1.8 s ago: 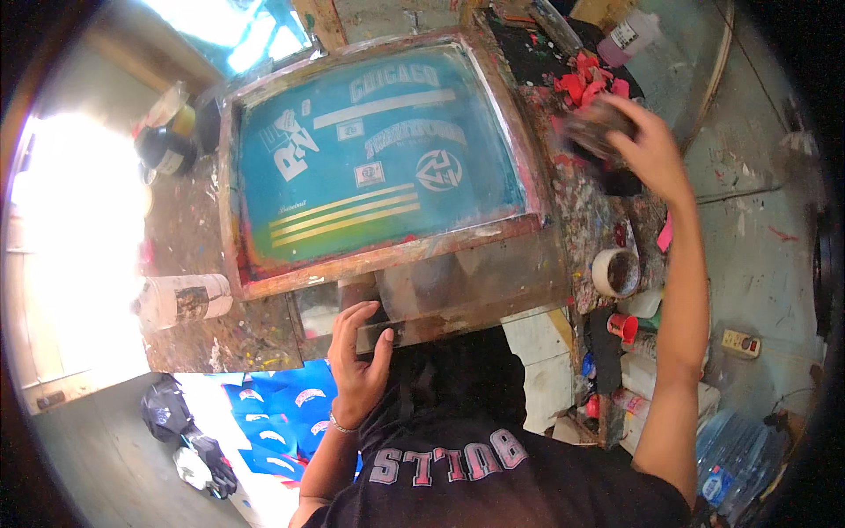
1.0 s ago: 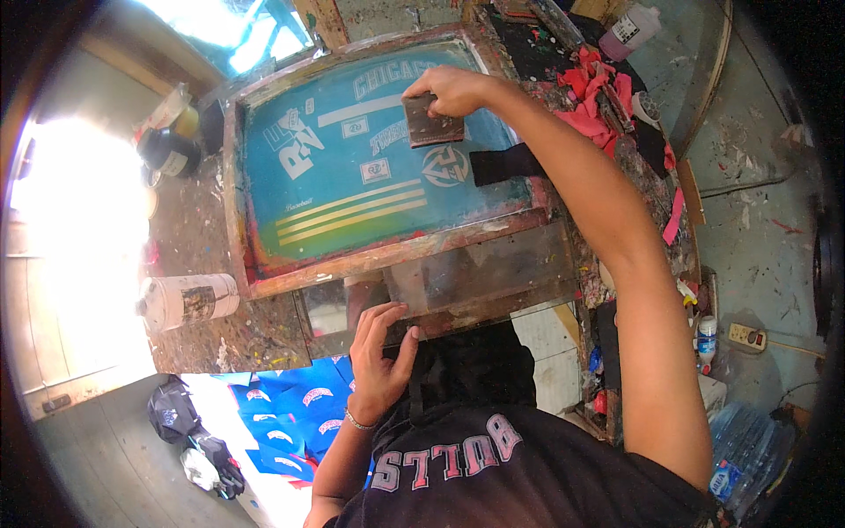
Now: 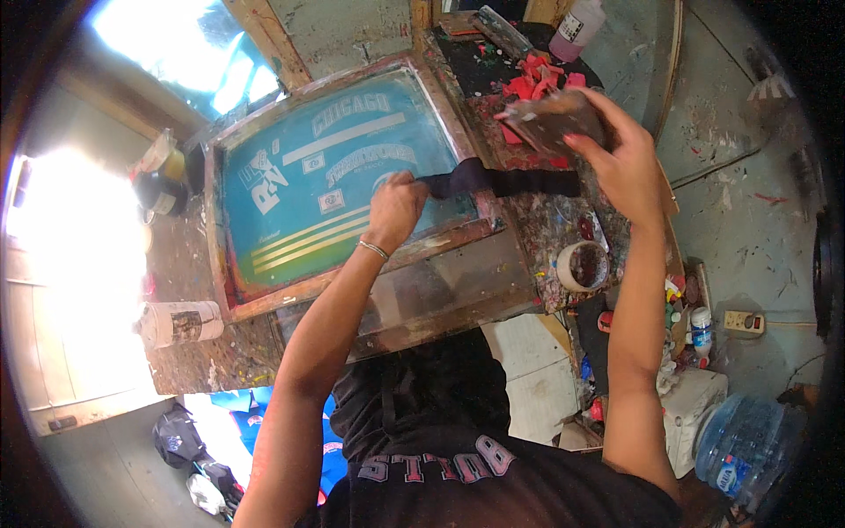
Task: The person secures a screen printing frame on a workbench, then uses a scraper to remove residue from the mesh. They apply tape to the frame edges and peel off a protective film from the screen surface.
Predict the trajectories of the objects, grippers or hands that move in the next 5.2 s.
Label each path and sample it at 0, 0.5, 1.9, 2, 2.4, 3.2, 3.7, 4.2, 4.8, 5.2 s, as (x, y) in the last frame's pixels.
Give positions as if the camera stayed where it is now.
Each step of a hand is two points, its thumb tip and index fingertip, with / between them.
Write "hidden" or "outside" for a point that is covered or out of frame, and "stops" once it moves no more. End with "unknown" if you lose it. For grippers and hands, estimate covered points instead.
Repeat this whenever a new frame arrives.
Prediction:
brown wooden squeegee: (554, 123) (649, 119) (380, 153) (377, 154) (377, 154) (376, 153) (390, 126) (638, 218) stops
black fabric strip: (499, 181) (552, 177) stops
left hand: (423, 191)/(424, 184) (597, 261)/(603, 219) (325, 252)/(314, 245) (324, 253)/(313, 246) (323, 253)/(313, 246) (321, 249)/(312, 245) (322, 247)/(311, 242) (316, 252)/(308, 247) (308, 258)/(298, 250) (317, 253)/(306, 244)
right hand: (568, 137)/(572, 89) (653, 136)/(670, 99) (388, 150)/(363, 136) (390, 149)/(363, 134) (389, 148)/(364, 134) (391, 149)/(367, 133) (414, 128)/(393, 105) (640, 215)/(647, 206) (590, 257)/(606, 231) (564, 264)/(565, 257)

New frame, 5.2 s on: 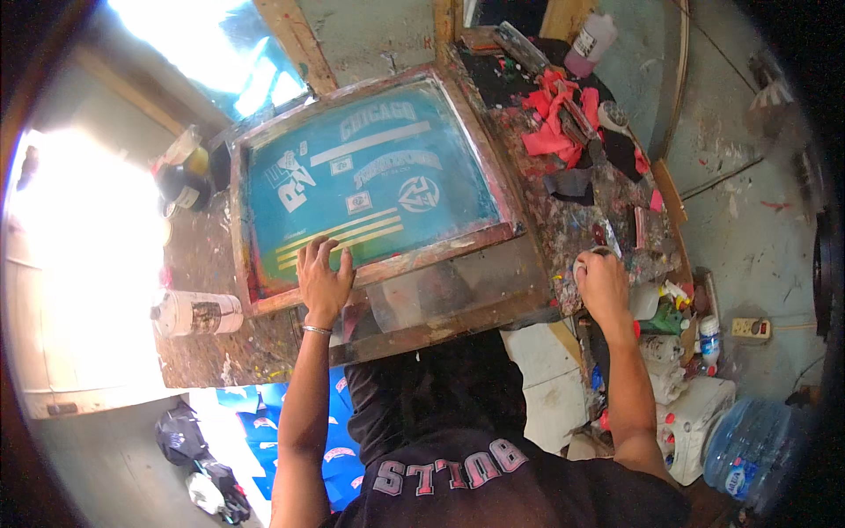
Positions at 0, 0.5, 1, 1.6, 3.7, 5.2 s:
roll of clear packing tape: (594, 265) (540, 332) (456, 386) (490, 378) (599, 268) (599, 268)
left hand: (346, 252)/(335, 243) (520, 340)/(513, 297) (443, 382)/(444, 373) (308, 330)/(308, 341) (110, 305)/(110, 276) (444, 129)/(421, 108)
right hand: (583, 268)/(584, 262) (563, 325)/(559, 317) (456, 383)/(450, 368) (474, 404)/(483, 347) (554, 358)/(588, 292) (502, 265)/(492, 248)

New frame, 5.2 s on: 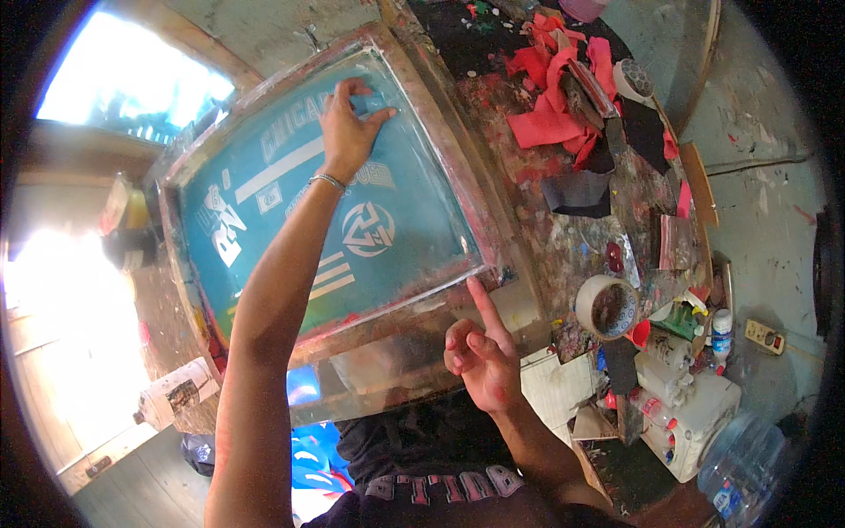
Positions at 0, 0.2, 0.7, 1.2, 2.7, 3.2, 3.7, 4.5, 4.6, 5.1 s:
roll of clear packing tape: (607, 306) (607, 306) (607, 306) (607, 306) (455, 440) outside (509, 475) (597, 308) stops
left hand: (393, 113)/(358, 88) (412, 146)/(350, 94) (467, 249)/(426, 171) (429, 162)/(414, 122) (242, 440)/(242, 444) outside outside (137, 512)/(113, 484) (129, 507)/(106, 477) (162, 207)/(167, 189)
right hand: (477, 335)/(469, 284) (476, 331)/(470, 281) (436, 344)/(429, 291) (504, 331)/(496, 302) (460, 468)/(451, 406) outside (483, 517)/(475, 504) outside outside (364, 419)/(360, 362)

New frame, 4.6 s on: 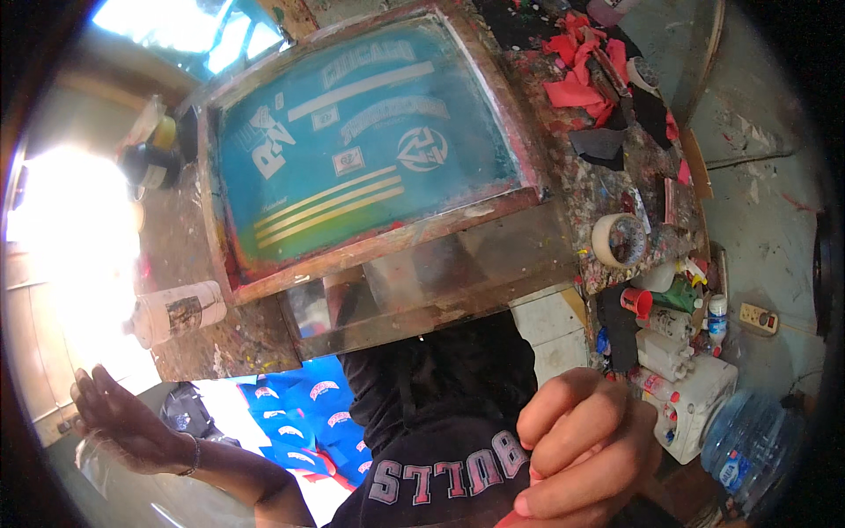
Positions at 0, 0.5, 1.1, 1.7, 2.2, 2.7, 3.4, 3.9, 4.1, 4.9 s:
left hand: (90, 435)/(71, 396) (228, 91)/(239, 76) (349, 89)/(350, 89) (349, 91)/(349, 88) (380, 136)/(327, 91) (397, 178)/(350, 122) (399, 186)/(356, 127) (407, 212)/(372, 139) (408, 214)/(378, 138) (388, 126)/(369, 86)
right hand: outside (411, 314)/(408, 259) (404, 293)/(397, 248) (405, 292)/(400, 248) (397, 290)/(396, 242) (383, 278)/(392, 233) (378, 261)/(395, 228) (339, 323)/(350, 271) (342, 343)/(335, 299) (446, 293)/(441, 270)

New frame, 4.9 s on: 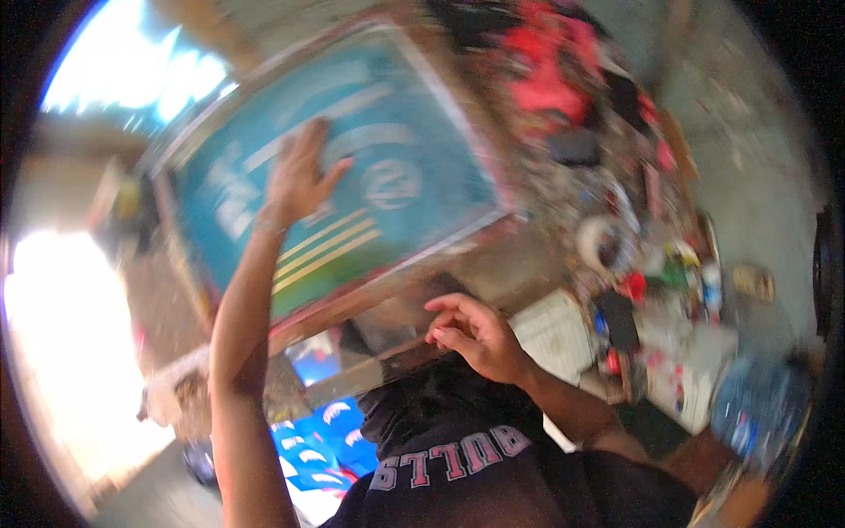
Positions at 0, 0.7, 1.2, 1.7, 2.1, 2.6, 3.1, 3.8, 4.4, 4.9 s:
roll of clear packing tape: (606, 244) (600, 239) (560, 359) (563, 369) (626, 449) (608, 415) (616, 241) (618, 248) stops
left hand: (348, 163)/(321, 122) (567, 249)/(573, 226) (512, 362)/(514, 357) (169, 493)/(153, 479) outside (124, 495)/(115, 501) (129, 500)/(114, 486) (103, 425)/(85, 407) (270, 135)/(270, 126) (287, 137)/(273, 125)
right hand: (437, 333)/(429, 310) (591, 273)/(600, 260) (551, 391)/(568, 362) (551, 402)/(547, 356) (603, 497)/(595, 519) (609, 423)/(606, 405) (593, 265)/(601, 215) outside (361, 375)/(352, 310) (354, 364)/(355, 305)

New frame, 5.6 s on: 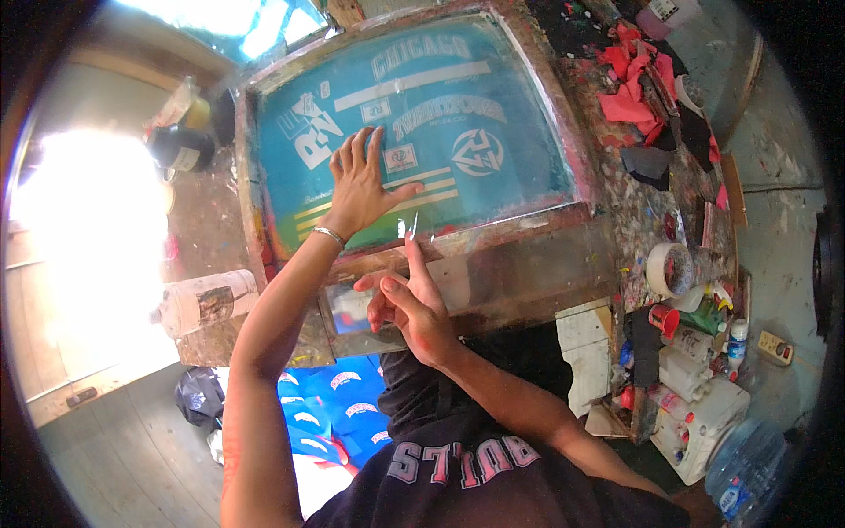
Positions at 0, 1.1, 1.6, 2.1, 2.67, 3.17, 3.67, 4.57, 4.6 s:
roll of clear packing tape: (671, 269) (671, 269) (671, 269) (671, 269) (662, 267) (602, 351) (599, 373) (661, 272) (661, 267)
left hand: (420, 189)/(376, 128) (437, 229)/(412, 150) (427, 184)/(392, 111) (391, 75)/(329, 62) (627, 246)/(654, 221) (574, 325)/(577, 318) (251, 462)/(233, 448) (149, 475)/(164, 467) (153, 471)/(168, 463)
right hand: (387, 277)/(407, 236) (420, 319)/(410, 295) (501, 302)/(491, 283) (584, 313)/(577, 293) (644, 289)/(661, 274) (587, 377)/(610, 350) (572, 410)/(568, 392) (641, 284)/(646, 247) (640, 278)/(647, 240)

